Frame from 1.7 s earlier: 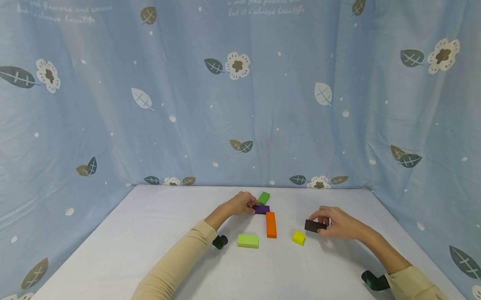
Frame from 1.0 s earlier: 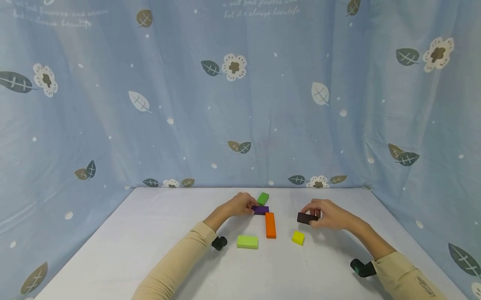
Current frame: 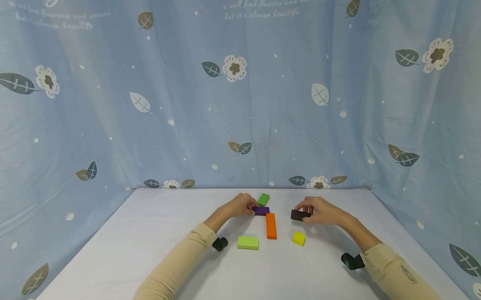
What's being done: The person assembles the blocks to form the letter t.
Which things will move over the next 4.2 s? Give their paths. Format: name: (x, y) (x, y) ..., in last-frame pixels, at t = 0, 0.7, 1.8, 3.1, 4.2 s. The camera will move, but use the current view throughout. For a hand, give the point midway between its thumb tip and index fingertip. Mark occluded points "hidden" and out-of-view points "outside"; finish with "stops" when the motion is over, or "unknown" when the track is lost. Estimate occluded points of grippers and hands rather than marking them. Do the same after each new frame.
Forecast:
dark brown rectangular block: (301, 216) (294, 213) (282, 209) (278, 211) (278, 212)
right hand: (298, 218) (292, 215) (280, 211) stops

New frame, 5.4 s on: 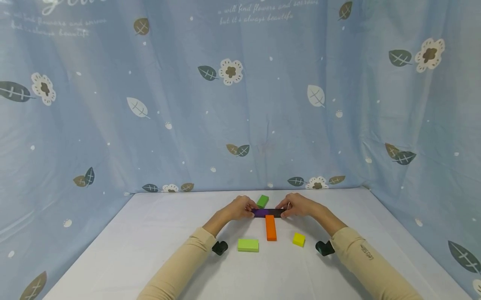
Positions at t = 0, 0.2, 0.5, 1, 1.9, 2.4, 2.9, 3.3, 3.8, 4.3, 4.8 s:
left hand: (254, 215) (255, 214) (255, 215) (254, 215) (254, 215) (254, 215) (254, 212) (253, 207) (255, 202) (258, 201) (261, 202)
right hand: (278, 215) (278, 215) (276, 214) (272, 228) (270, 232) stops

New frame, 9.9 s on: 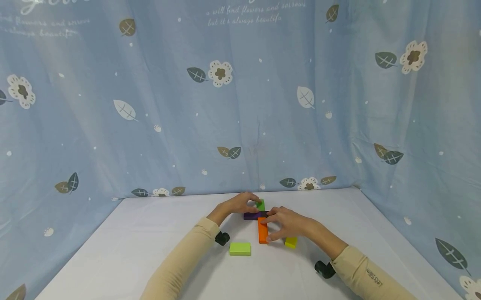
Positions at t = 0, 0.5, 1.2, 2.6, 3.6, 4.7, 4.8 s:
left hand: (259, 209) (259, 211) (258, 222) (260, 231) stops

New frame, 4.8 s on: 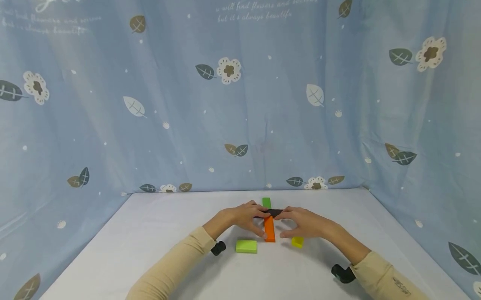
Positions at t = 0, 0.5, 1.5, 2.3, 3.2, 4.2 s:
right hand: (277, 231) (286, 235) (297, 242) stops

